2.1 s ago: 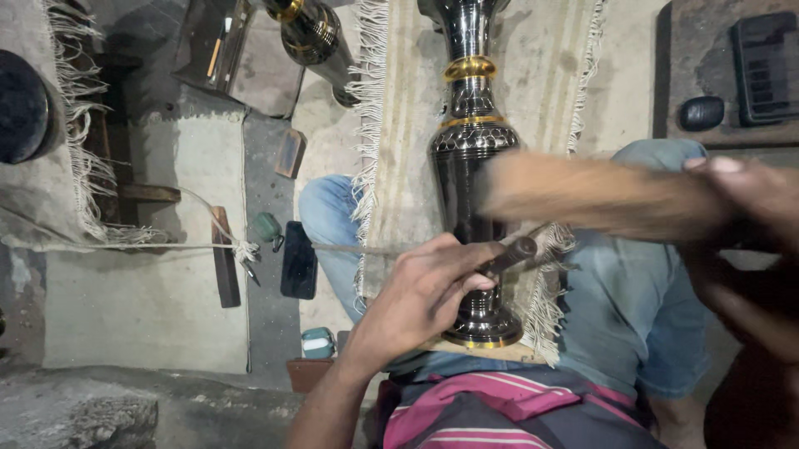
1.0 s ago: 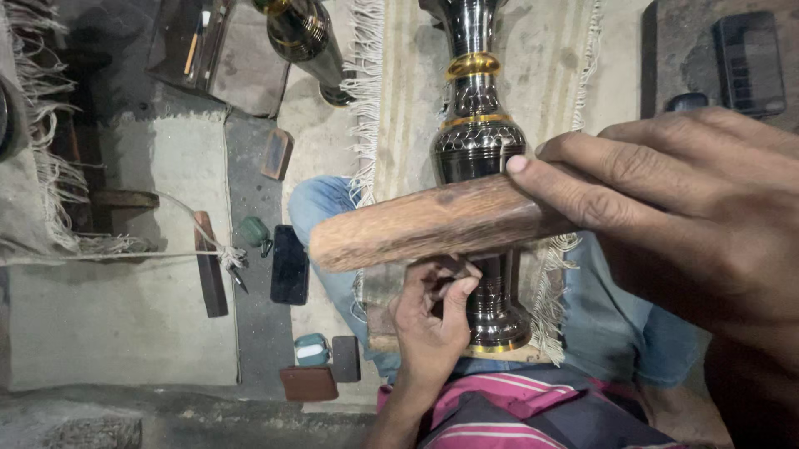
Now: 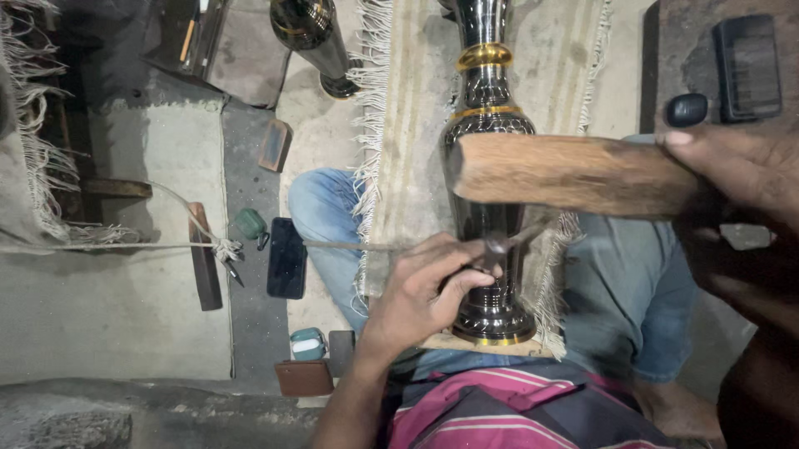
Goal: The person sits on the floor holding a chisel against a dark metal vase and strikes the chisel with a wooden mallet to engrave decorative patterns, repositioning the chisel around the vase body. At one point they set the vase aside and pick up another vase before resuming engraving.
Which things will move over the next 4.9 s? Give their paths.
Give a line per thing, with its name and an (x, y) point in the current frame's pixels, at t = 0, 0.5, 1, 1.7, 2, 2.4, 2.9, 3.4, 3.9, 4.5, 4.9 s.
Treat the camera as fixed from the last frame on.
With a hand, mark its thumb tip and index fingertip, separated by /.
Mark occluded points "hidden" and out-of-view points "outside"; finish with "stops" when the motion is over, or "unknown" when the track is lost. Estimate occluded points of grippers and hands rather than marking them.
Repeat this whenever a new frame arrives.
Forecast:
wooden mallet stick: (587, 177) (550, 198) (456, 217) (440, 210) (443, 201) (525, 192) (517, 222) (440, 186) (507, 166) (627, 199) (631, 219)
small metal chisel: (493, 251) (497, 258) (458, 263) (459, 258) (468, 254) (475, 251) (485, 264) (450, 246) (416, 247) (499, 254) (506, 252)
left hand: (483, 277)/(484, 263) (476, 276)/(481, 259) (474, 277)/(464, 266) (476, 273)/(464, 252) (483, 275)/(480, 261) (481, 271)/(487, 258) (478, 274)/(494, 257) (472, 268)/(467, 256) (448, 268)/(436, 246) (479, 284)/(483, 249) (477, 284)/(490, 245)
right hand: (685, 214)/(671, 146) (641, 231)/(618, 157) (591, 201)/(496, 157) (585, 208)/(484, 157) (621, 209)/(526, 155) (643, 206)/(597, 159) (646, 205)/(604, 136) (597, 182)/(507, 131) (626, 194)/(564, 119) (606, 252)/(656, 202) (640, 292)/(657, 218)

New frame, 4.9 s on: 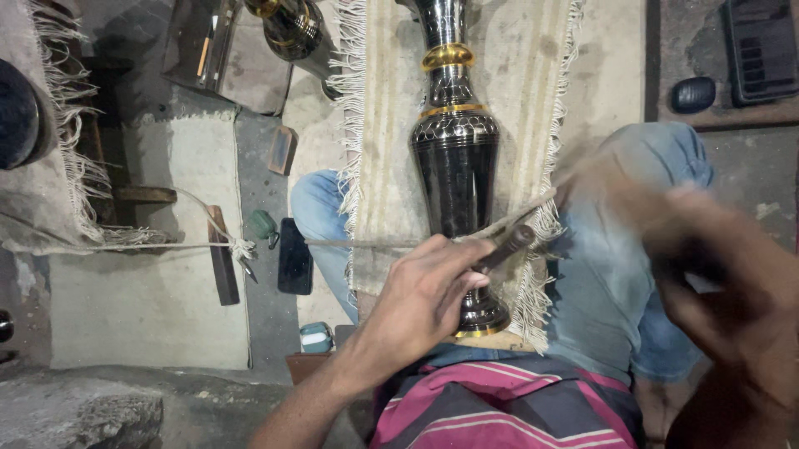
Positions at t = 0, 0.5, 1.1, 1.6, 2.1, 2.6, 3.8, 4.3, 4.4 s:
wooden mallet stick: (643, 212) (679, 239) (682, 235) (523, 203) (548, 200) (622, 269) (473, 220) (509, 174) (513, 254)
small metal chisel: (506, 248) (516, 258) (527, 267) (471, 261) (500, 256) (510, 277) (464, 265) (485, 269) (487, 270)
left hand: (477, 281)/(489, 242) (478, 285)/(501, 247) (478, 286)/(507, 251) (467, 278)/(466, 259) (482, 285)/(485, 261) (471, 302)/(503, 272) (472, 285)/(470, 271) (480, 288)/(483, 269) (477, 292)/(489, 287)
right hand: (655, 288)/(668, 210) (674, 274)/(707, 230) (658, 254)/(707, 214) (649, 251)/(575, 157) (661, 248)/(629, 145) (706, 306)/(689, 239) (607, 206)/(537, 161) (649, 249)/(596, 159) (668, 271)/(602, 192)

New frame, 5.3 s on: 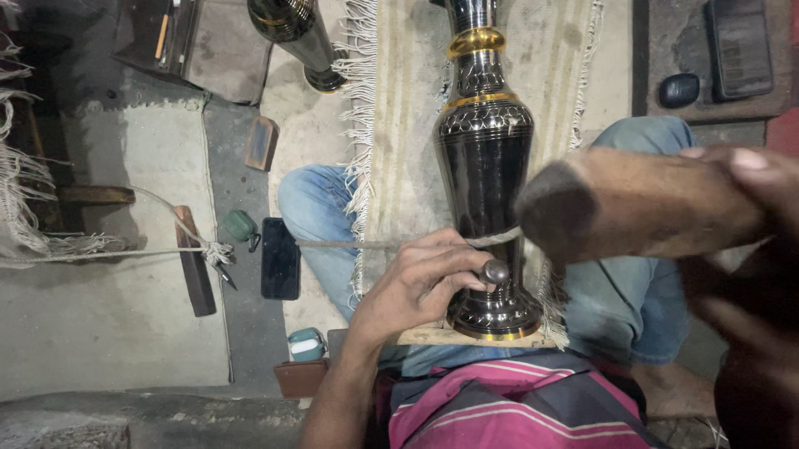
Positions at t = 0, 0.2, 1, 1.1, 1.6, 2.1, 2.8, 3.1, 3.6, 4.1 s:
wooden mallet stick: (649, 206) (538, 244) (512, 222) (596, 217) (663, 202) (663, 169) (691, 181) (585, 241) (659, 224) (704, 230)
small metal chisel: (494, 272) (473, 268) (398, 254) (386, 251) (392, 236) (438, 241) (504, 242) (497, 252) (525, 261) (530, 268)
left hand: (471, 283)/(487, 263) (460, 285)/(467, 253) (437, 272)/(426, 270) (420, 269)/(406, 250) (433, 250)/(417, 227) (459, 272)/(450, 235) (484, 276)/(489, 238) (490, 285)/(504, 250) (491, 288)/(515, 248) (482, 291)/(510, 257)
right hand: (678, 254)/(666, 189) (648, 281)/(605, 209) (606, 253)/(574, 165) (587, 255)/(606, 180) (531, 248)/(554, 221) (536, 234)/(570, 206) (650, 266)/(690, 184) (651, 281)/(681, 209) (654, 279)/(701, 221) (638, 254)/(667, 216)

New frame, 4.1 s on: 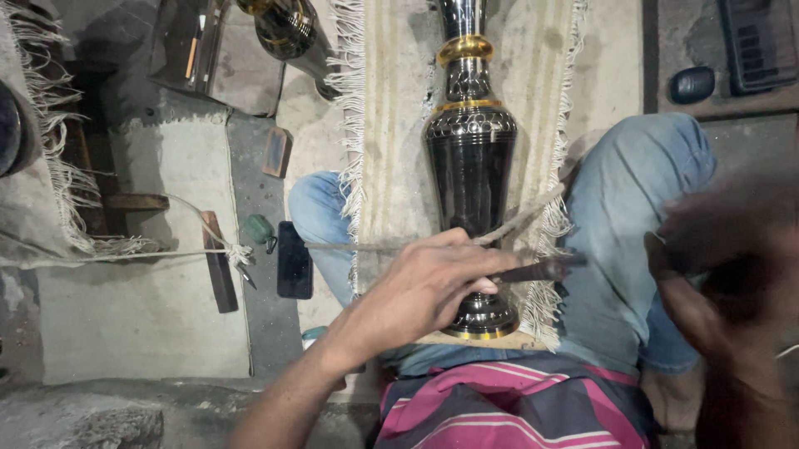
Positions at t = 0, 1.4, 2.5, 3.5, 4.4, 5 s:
wooden mallet stick: (730, 231) (624, 214) (551, 260) (546, 150) (615, 202) (548, 234)
small metal chisel: (537, 271) (512, 262) hidden (489, 258) (492, 256) (473, 257)
left hand: (489, 293)/(516, 259) (484, 290)/(493, 275) (471, 293)/(488, 268) (490, 281)/(491, 274) (490, 279)/(494, 265) (479, 279)/(495, 263)
right hand: (659, 257)/(688, 216) (720, 249)/(680, 184) (705, 245)/(698, 164) (670, 196)/(630, 124) (745, 192)/(720, 157) (685, 200)/(642, 156)

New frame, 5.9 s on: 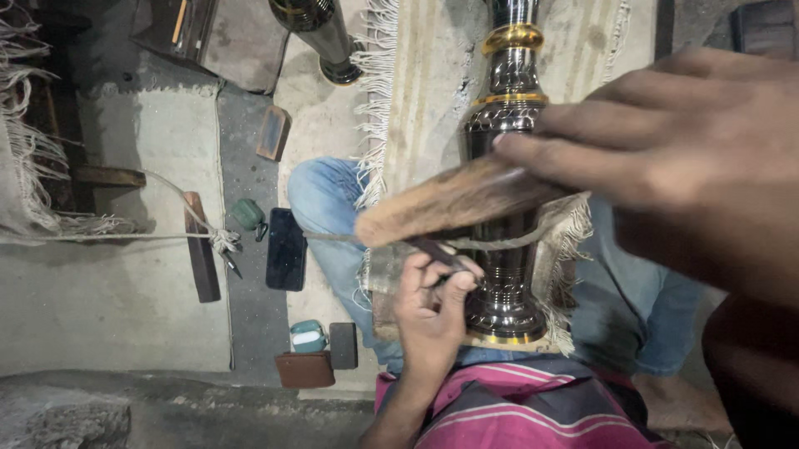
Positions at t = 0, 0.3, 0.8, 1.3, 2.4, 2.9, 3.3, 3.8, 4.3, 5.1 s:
wooden mallet stick: (462, 200) (546, 144) (513, 179) (537, 188) (454, 199) (467, 203) (452, 202) (531, 190) (541, 223) (447, 196)
small metal chisel: (442, 256) (463, 251) (455, 246) (478, 243) (466, 256) (464, 255) (470, 250) (500, 246) (486, 249) (468, 255)
left hand: (466, 272)/(450, 256) (483, 268)/(471, 244) (472, 266)/(458, 241) (479, 262)/(471, 238) (470, 272)/(467, 259) (475, 265)/(466, 252) (481, 266)/(470, 255) (494, 272)/(498, 247) (483, 275)/(496, 261) (484, 273)/(474, 255)
right hand: (624, 196)/(515, 142) (652, 196)/(614, 95) (656, 233)/(643, 143) (675, 228)/(647, 165) (617, 203)/(544, 165) (626, 176)/(573, 146) (627, 220)/(553, 154) (667, 204)/(622, 165) (682, 215)/(658, 178) (631, 187)/(562, 140)

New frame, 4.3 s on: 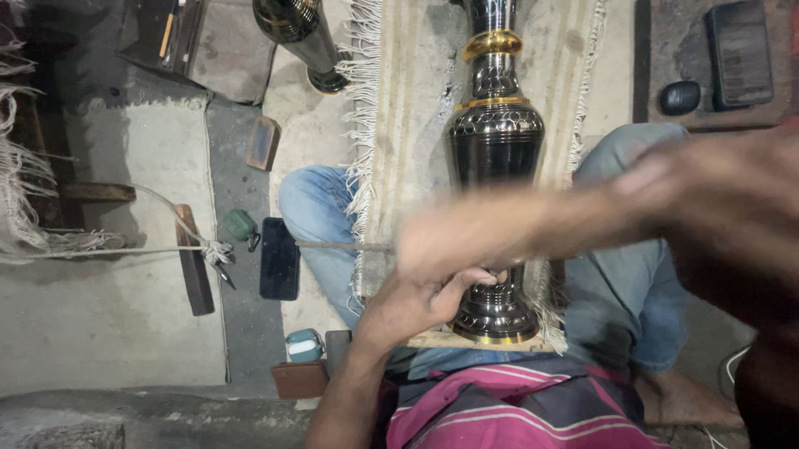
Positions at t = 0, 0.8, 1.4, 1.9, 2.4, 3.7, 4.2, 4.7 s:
wooden mallet stick: (531, 224) (437, 200) (433, 221) (510, 209) (499, 243) (671, 220) hidden hidden
small metal chisel: (478, 252) (460, 258) (460, 264) (474, 262) hidden (474, 337) (381, 296) (222, 146)
dark metal vase with gold bands: (497, 155) (497, 155) (497, 155) (497, 155) (497, 155) (497, 155) (558, 73) outside
thin beige rope: (340, 246) (340, 246) (340, 246) (340, 246) (340, 246) (354, 287) (427, 299) (355, 265)
left hand: (476, 278)/(488, 263) (477, 275)/(467, 258) (478, 274)/(465, 260) (474, 278)/(479, 269) (467, 275)/(476, 261) (466, 350)/(458, 336) (388, 308)/(382, 296) (246, 136)/(237, 122)
right hand: (666, 211)/(640, 176) (615, 186)/(546, 143) (600, 207)/(525, 147) (622, 202)/(575, 152) (646, 257)/(581, 201) (572, 209)/(607, 165) outside outside

